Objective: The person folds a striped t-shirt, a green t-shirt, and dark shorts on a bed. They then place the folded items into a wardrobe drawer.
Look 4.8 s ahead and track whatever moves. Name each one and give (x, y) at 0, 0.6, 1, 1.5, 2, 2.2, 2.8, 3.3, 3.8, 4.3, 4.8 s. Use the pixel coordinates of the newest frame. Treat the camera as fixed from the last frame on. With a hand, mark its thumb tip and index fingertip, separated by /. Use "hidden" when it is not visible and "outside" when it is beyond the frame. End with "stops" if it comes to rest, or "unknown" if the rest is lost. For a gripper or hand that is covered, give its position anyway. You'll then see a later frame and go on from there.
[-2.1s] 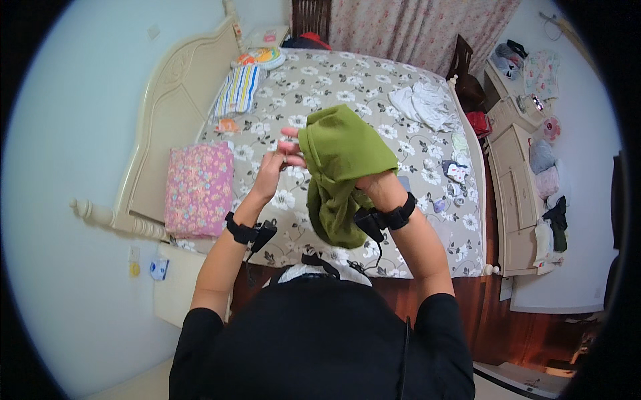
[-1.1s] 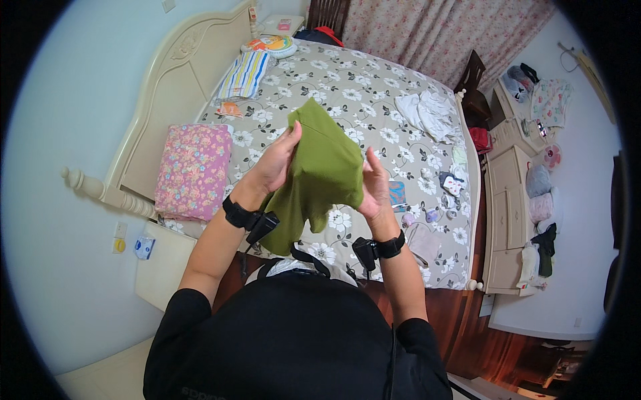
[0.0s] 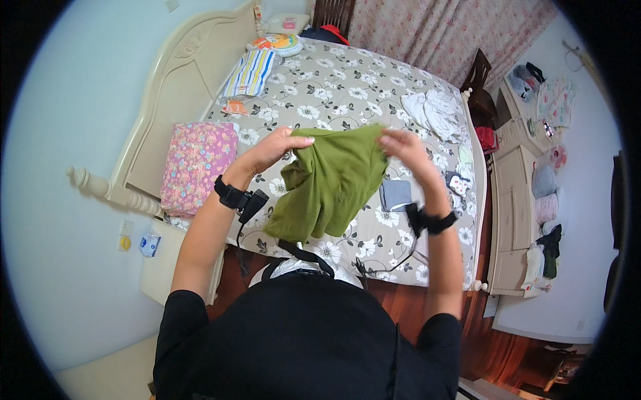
green t-shirt: (330, 178) (297, 154) (297, 159) (310, 171) (309, 172) (314, 178) (332, 145) (342, 141) (325, 163) (317, 207) (357, 186)
left hand: (310, 139)/(317, 146) (284, 125)/(312, 132) (271, 132)/(277, 114) (301, 153)/(302, 126) (283, 134)/(283, 130) (294, 156)/(281, 133) (299, 216)/(295, 217) (306, 182)/(316, 185) (238, 150)/(236, 133) (226, 219)/(226, 214) (280, 206)/(282, 206)
right hand: (381, 139)/(382, 131) (314, 160)/(308, 154) (354, 123)/(330, 120) (333, 152)/(334, 118) (342, 147)/(343, 130) (322, 150)/(321, 122) (378, 96)/(381, 45) (413, 77)/(423, 41) (432, 126)/(429, 122) (413, 197)/(415, 205) (386, 91)/(390, 99)

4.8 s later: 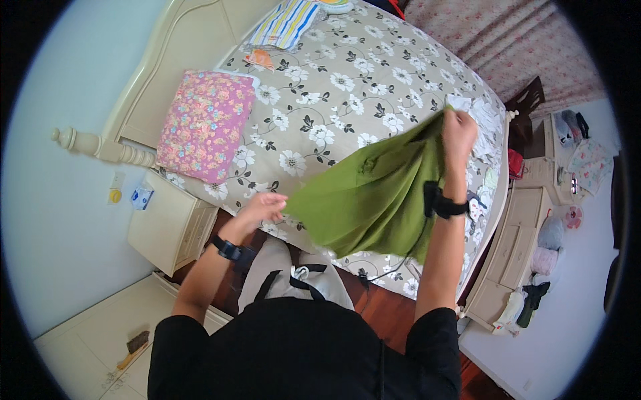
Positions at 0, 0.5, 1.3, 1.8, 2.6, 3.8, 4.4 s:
green t-shirt: (376, 195) (313, 168) (315, 185) (316, 194) (315, 188) (316, 185) (310, 184)
left hand: (285, 204)/(287, 200) (296, 251)/(299, 249) (256, 215)/(252, 217) (251, 227)/(245, 226) (255, 206)/(250, 208) (253, 202)/(252, 197) (251, 218)/(247, 220)
right hand: (450, 111)/(451, 121) (273, 220)/(271, 211) (339, 248)/(340, 251) (346, 268)/(347, 269) (356, 258)/(360, 261) (387, 163)/(387, 167) (342, 148)/(354, 143)

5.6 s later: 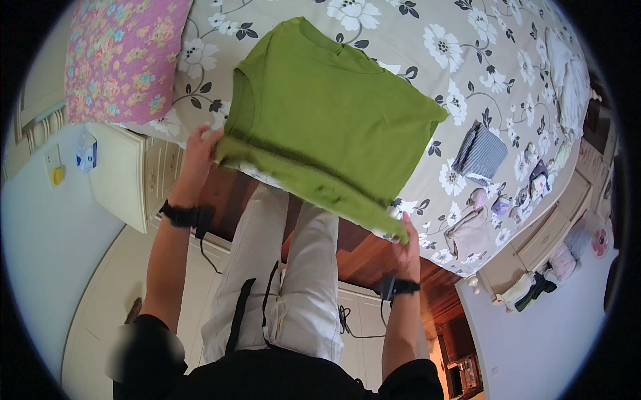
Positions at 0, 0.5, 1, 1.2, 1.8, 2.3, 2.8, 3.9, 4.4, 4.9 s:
green t-shirt: (329, 125) (335, 116) (335, 116) (333, 116) (325, 113) (325, 110) (326, 113) (315, 151) (311, 149) (291, 139)
left hand: (219, 143)/(211, 138) (236, 116)/(227, 103) (234, 129)/(232, 124) (220, 126)/(224, 127) (219, 105)/(219, 91) (241, 77)/(249, 58) (233, 71)/(235, 54) (216, 136)/(222, 128) (239, 136)/(232, 122) (238, 151)/(231, 124)
right hand: (401, 224)/(401, 214) (387, 199)/(387, 200) (386, 200)/(385, 201) (388, 203)/(386, 204) (412, 190)/(421, 184) (431, 133)/(451, 124) (443, 128)/(442, 127) (389, 212)/(391, 203) (387, 187)/(395, 183) (300, 152)/(314, 140)

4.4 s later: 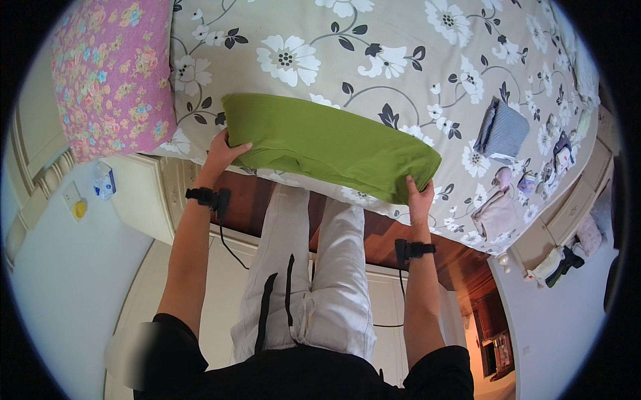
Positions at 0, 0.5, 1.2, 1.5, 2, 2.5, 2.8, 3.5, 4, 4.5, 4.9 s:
green t-shirt: (325, 147) (302, 141) (329, 144) (324, 146) (444, 185) (490, 208) (492, 208) (410, 128) (405, 148) stops
left hand: (250, 144)/(241, 129) (250, 161)/(238, 136) (294, 182)/(301, 174) (273, 168)/(272, 153) (301, 164)/(299, 147) (325, 200)/(335, 183) (316, 199)/(325, 181) (309, 224)/(312, 214) (272, 234)/(275, 221) (308, 341)/(323, 343) (370, 377)/(382, 376)
right hand: (408, 176)/(416, 170) (314, 151)/(327, 138) (338, 156)/(360, 154) (333, 165)/(350, 158) (435, 206)/(433, 192) (483, 211)/(474, 214) (484, 211)/(477, 208) (406, 160)/(407, 145) (402, 208)/(412, 194) unknown

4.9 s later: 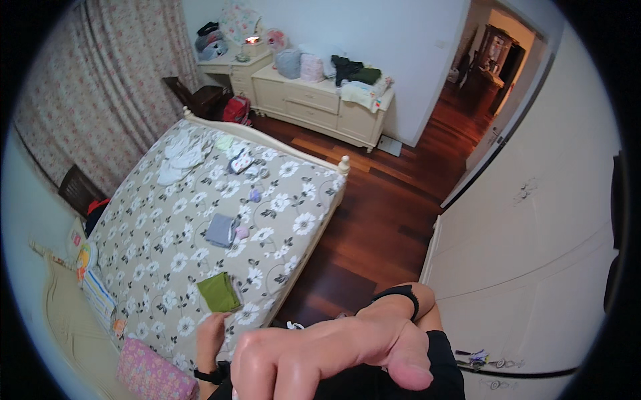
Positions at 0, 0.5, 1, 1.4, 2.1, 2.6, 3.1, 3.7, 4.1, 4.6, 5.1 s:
dark shorts: (346, 67) (346, 67) (346, 67) (346, 67) (346, 67) (346, 67) (346, 67) (346, 67) (346, 68) (331, 21) (287, 33)
left hand: (220, 323)/(226, 316) (165, 254)/(162, 239) (312, 265)/(314, 268) (346, 195)/(348, 200) (378, 139)/(378, 145) (359, 119)/(359, 125) (338, 70)/(338, 73) (287, 36)/(285, 36) (296, 40)/(296, 42) (301, 32)/(302, 32) (284, 26)/(280, 27)
right hand: (464, 355)/outside (533, 168)/(521, 178) (483, 89)/(447, 70) (423, 186)/(423, 189) (425, 152)/(425, 155) (417, 140)/(416, 144) (371, 78)/(372, 81) (339, 69)/(344, 67) (347, 61)/(347, 61) (334, 5)/(329, 6) (279, 20)/(277, 19)

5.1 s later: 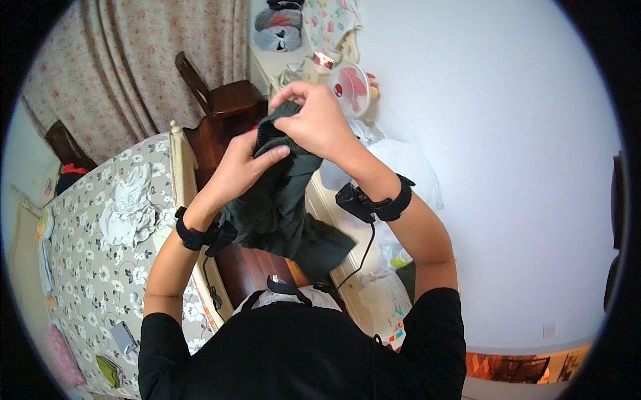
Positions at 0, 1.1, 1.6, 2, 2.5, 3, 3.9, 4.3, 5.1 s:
dark shorts: (280, 195) (284, 164) (290, 154) (272, 145) (260, 159) (274, 184) (279, 175) (278, 180) (281, 168)
left hand: (288, 151)/(283, 139) (186, 148)/(180, 140) (179, 117)/(198, 90) (204, 83)/(203, 70) (161, 126)/(175, 113) (199, 169)/(191, 159) (209, 154)/(192, 141) (204, 156)/(201, 137) (267, 117)/(271, 93)
right hand: (280, 116)/(279, 106) (325, 85)/(313, 77) (355, 93)/(334, 93) (341, 92)/(324, 71) (315, 116)/(316, 107) (330, 114)/(330, 107) (348, 105)/(346, 103) (347, 141)/(338, 127) (288, 111)/(284, 101)

